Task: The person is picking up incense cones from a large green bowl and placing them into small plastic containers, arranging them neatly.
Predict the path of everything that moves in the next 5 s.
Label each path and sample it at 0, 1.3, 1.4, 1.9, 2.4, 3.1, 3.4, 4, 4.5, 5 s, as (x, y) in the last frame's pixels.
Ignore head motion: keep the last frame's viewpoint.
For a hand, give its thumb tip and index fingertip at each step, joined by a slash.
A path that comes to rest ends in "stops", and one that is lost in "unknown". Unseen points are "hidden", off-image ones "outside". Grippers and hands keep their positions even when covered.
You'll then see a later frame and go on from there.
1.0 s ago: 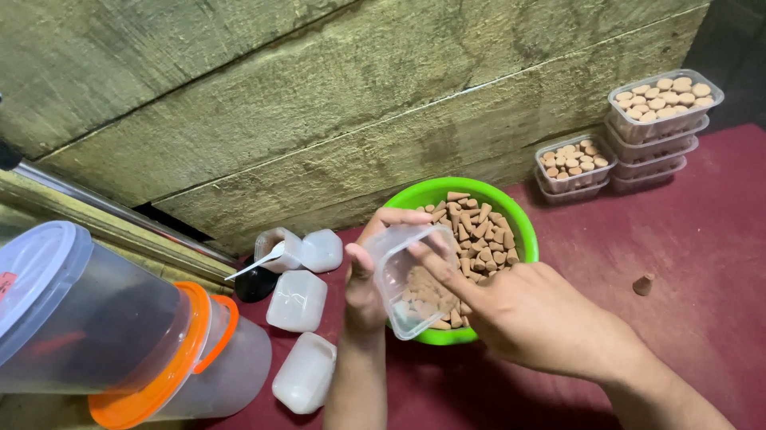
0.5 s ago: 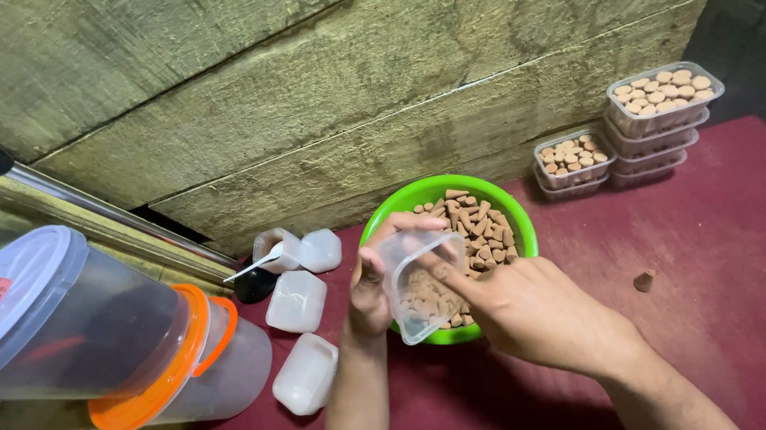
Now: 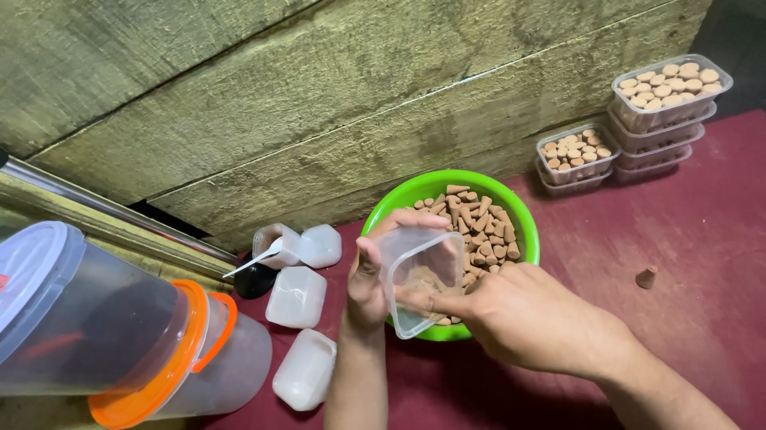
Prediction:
small empty clear rectangular plastic container: (419, 279) (387, 285) (378, 290) (361, 306) (344, 333) (380, 293) (364, 254) (350, 264) (355, 291) (363, 269)
left hand: (365, 242)/(443, 227) (328, 309)/(391, 237) (317, 318)/(375, 248) (309, 364)/(343, 280) (289, 402)/(315, 319) (349, 338)/(377, 264) (317, 285)/(351, 223) (275, 263)/(333, 210) (291, 295)/(347, 245) (301, 270)/(350, 226)
right hand: (483, 313)/(398, 300) (443, 318)/(397, 271) (436, 327)/(381, 282) (405, 342)/(373, 299) (396, 367)/(352, 335) (413, 377)/(363, 322) (441, 295)/(408, 277) (484, 269)/(433, 262) (427, 332)/(386, 290) (409, 351)/(391, 318)

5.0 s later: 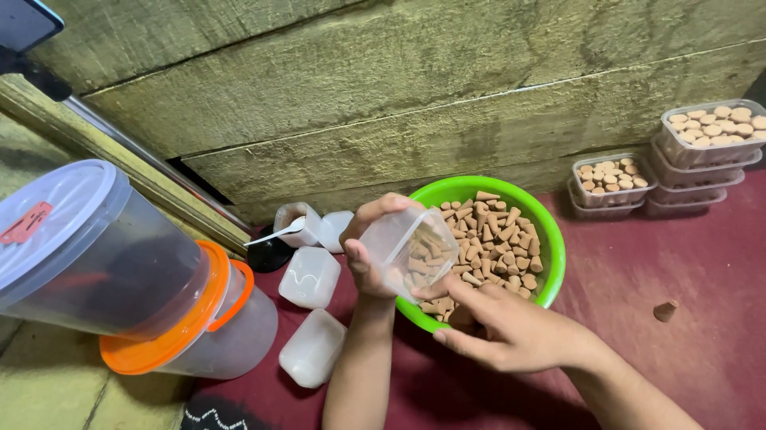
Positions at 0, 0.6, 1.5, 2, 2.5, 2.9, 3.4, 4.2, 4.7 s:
small empty clear rectangular plastic container: (409, 252) (424, 237) (463, 245) (484, 235) (460, 231) (476, 245) (474, 244) (394, 314) (445, 409)
left hand: (351, 244)/(402, 209) (372, 220)/(426, 187) (447, 196)/(481, 202) (482, 337)/(454, 162) (442, 242)/(400, 164) (452, 215)/(473, 188) (453, 208)/(467, 196) (394, 336)/(334, 283) outside/(416, 415)
right hand: (439, 340)/(424, 306) (438, 318)/(408, 276) (506, 249)/(463, 235) (512, 253)/(477, 237) (502, 251)/(462, 245) (516, 247)/(478, 250) (527, 221)/(490, 215) (491, 244)/(487, 260) (495, 404)/(479, 384)

